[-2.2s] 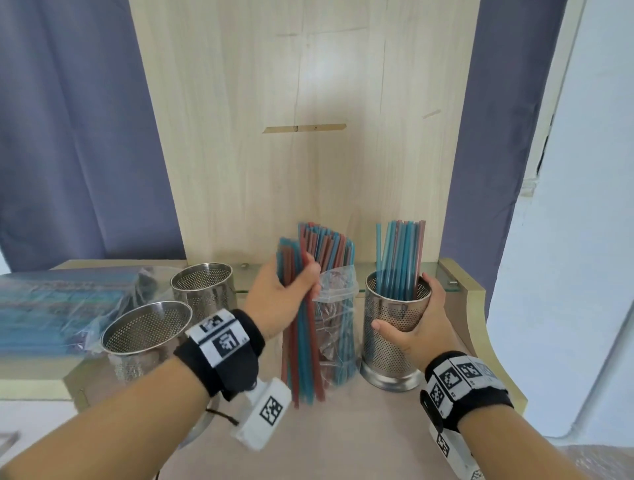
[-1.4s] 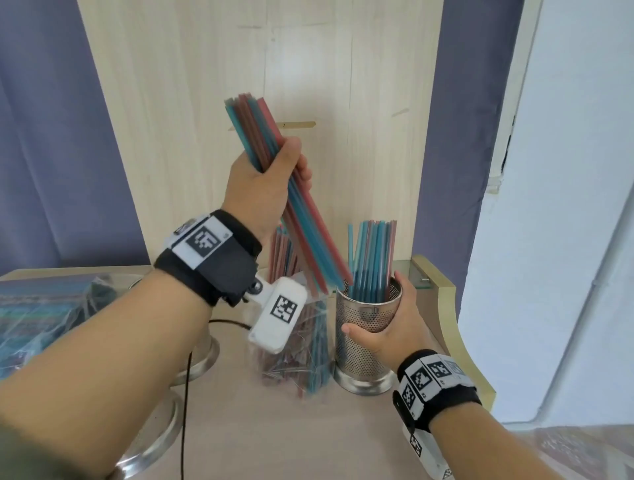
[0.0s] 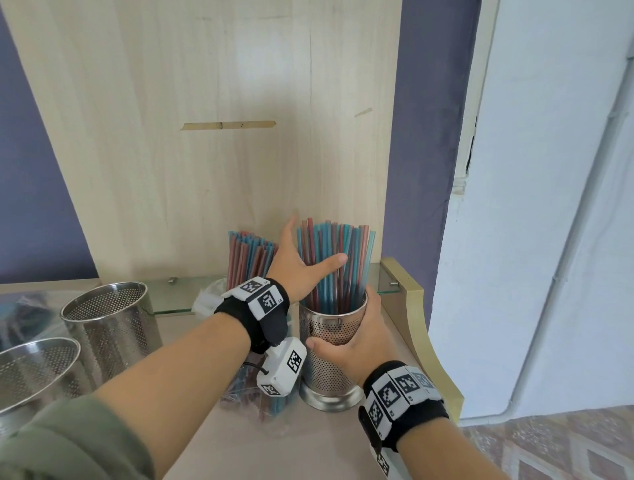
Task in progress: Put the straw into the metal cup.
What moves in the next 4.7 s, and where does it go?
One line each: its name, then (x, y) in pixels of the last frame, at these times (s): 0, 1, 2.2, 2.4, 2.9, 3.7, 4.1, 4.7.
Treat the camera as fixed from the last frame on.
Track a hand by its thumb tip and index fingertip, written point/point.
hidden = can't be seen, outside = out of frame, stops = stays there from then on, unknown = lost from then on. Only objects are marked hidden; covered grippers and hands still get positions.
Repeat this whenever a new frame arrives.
perforated metal cup: (332, 353) (329, 354) (330, 346) (329, 347) (284, 360) stops
clear plastic bag of straws: (250, 317) (255, 326) (226, 328) (235, 329) (231, 337) (218, 344) (217, 343) (223, 340)
bunch of red and blue straws: hidden hidden hidden hidden hidden (269, 294) (272, 282) (286, 242)
left hand: (342, 257)/(294, 216) (282, 324)/(216, 280) (260, 342)/(198, 273) (264, 344)/(208, 273) (271, 355)/(215, 276) (267, 351)/(217, 275) (267, 348)/(222, 283) (265, 340)/(224, 289)
right hand: (307, 342)/(350, 283) (308, 341)/(349, 286) (315, 333)/(365, 276) (314, 333)/(366, 275) (237, 312)/(294, 245) (262, 268)/(260, 271) (272, 243)/(270, 233) (310, 167)/(305, 156)

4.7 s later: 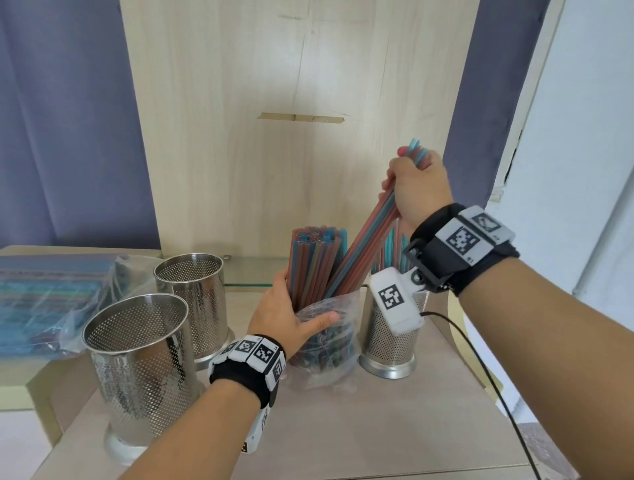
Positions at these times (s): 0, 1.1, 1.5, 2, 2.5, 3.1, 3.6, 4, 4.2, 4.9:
bunch of red and blue straws: (372, 228) (396, 329) (412, 296) (465, 184) (414, 252) (410, 258) hidden hidden hidden hidden
right hand: (398, 162)/(397, 153) (387, 270)/(392, 262) (399, 250)/(397, 247) (461, 138)/(466, 133) (395, 226)/(397, 230) (396, 222)/(436, 179) (396, 231)/(427, 206) (405, 228)/(417, 219) (403, 219)/(432, 185) (387, 278)/(395, 251)

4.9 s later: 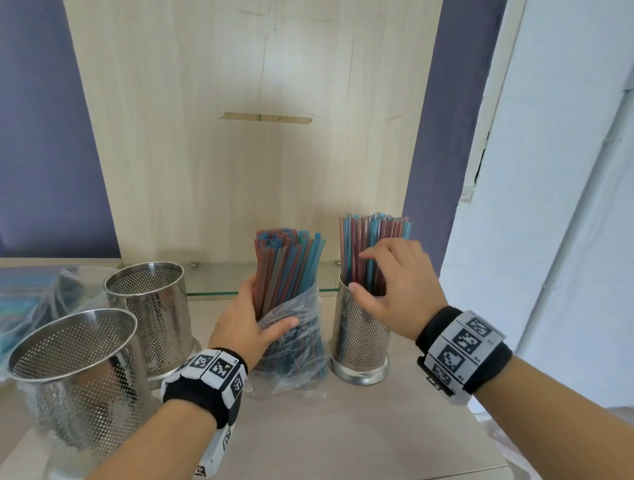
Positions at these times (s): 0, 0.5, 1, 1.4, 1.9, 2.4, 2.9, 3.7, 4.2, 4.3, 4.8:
perforated metal cup: (363, 331) (363, 331) (366, 330) (368, 329) (372, 329) stops
clear plastic bag of straws: (288, 311) (287, 312) (291, 311) (285, 298) (283, 295) (286, 291) (285, 289) (294, 304) (295, 311) stops
bunch of red and blue straws: hidden hidden hidden hidden hidden hidden hidden hidden (244, 274) (243, 266) (235, 227)
left hand: (298, 317)/(261, 276) (298, 317)/(260, 274) (297, 316)/(259, 274) (290, 304)/(249, 260) (289, 301)/(259, 280) (294, 293)/(247, 270) (294, 292)/(251, 258) (292, 254)/(265, 258) (257, 248)/(252, 253) (253, 241)/(251, 250) (242, 186)/(235, 194)
right hand: (353, 283)/(363, 254) (374, 289)/(410, 252) (348, 315)/(384, 272) stops

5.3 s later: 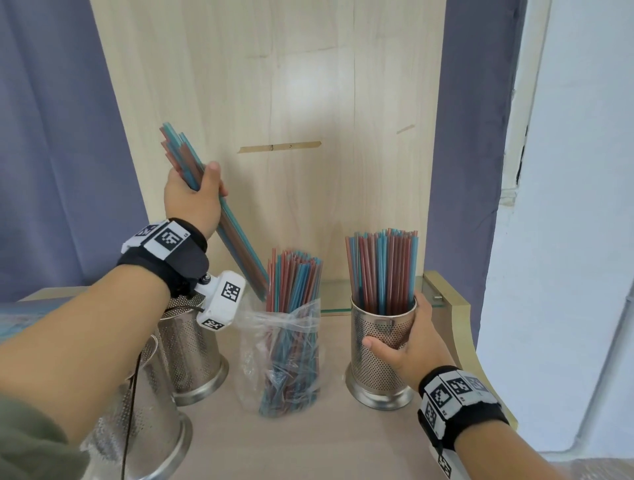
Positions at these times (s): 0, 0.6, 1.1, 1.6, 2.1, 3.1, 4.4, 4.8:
bunch of red and blue straws: (218, 211) (249, 250) (280, 326) (266, 310) (260, 315) (181, 217) (321, 296) (333, 213)
left hand: (209, 158)/(207, 170) (260, 186)/(254, 210) (302, 278)/(297, 304) (293, 285)/(281, 286) (285, 275)/(271, 276) (182, 165)/(178, 173) (342, 271)/(337, 291) (344, 178)/(349, 196)

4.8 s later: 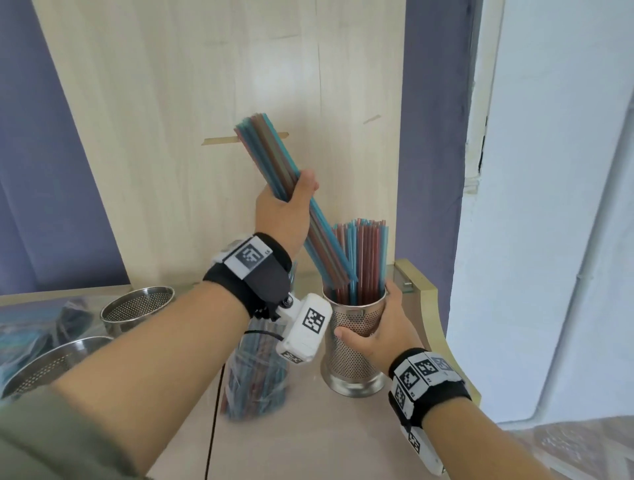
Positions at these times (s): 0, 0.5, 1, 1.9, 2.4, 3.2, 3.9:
clear plastic bag of straws: (257, 366) (257, 366) (257, 366) (257, 366) (257, 366) (258, 346) (250, 325)
bunch of red and blue straws: (298, 203) (334, 250) (340, 259) (344, 264) hidden hidden hidden
left hand: (309, 168)/(315, 186) (357, 244)/(335, 240) (371, 261)/(309, 213) (381, 254)/(310, 207) (340, 230)/(284, 208) (286, 335)/(250, 309) (273, 337)/(223, 276)
right hand: (336, 331)/(372, 276) (336, 331)/(374, 275) (335, 332)/(372, 274) (336, 332)/(375, 275) (336, 332)/(372, 275) (338, 330)/(376, 274) (342, 323)/(387, 272)

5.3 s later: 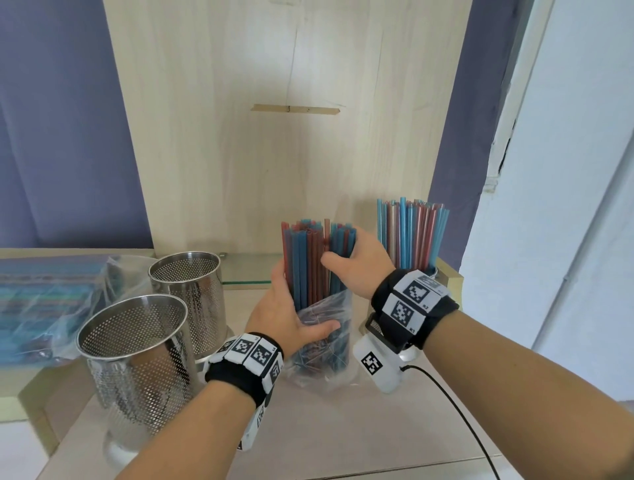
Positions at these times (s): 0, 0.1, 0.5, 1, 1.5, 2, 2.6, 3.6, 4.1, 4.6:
bunch of red and blue straws: (340, 269) (339, 267) (344, 254) (341, 255) (348, 264) (345, 263) (361, 197) (396, 317) (471, 173) (435, 201)
left hand: (336, 324)/(284, 256) (336, 323)/(285, 255) (337, 321)/(280, 246) (336, 321)/(280, 246) (335, 321)/(283, 248) (334, 319)/(285, 249) (333, 314)/(283, 246) (322, 299)/(281, 251) stops
right hand: (322, 252)/(329, 254) (322, 248)/(334, 256) (334, 217)/(334, 226) (317, 225)/(312, 222) (332, 234)/(327, 230) (330, 243)/(324, 245) (359, 147)/(356, 141) (376, 278)/(377, 273) (462, 133)/(464, 126) (414, 177)/(414, 172)

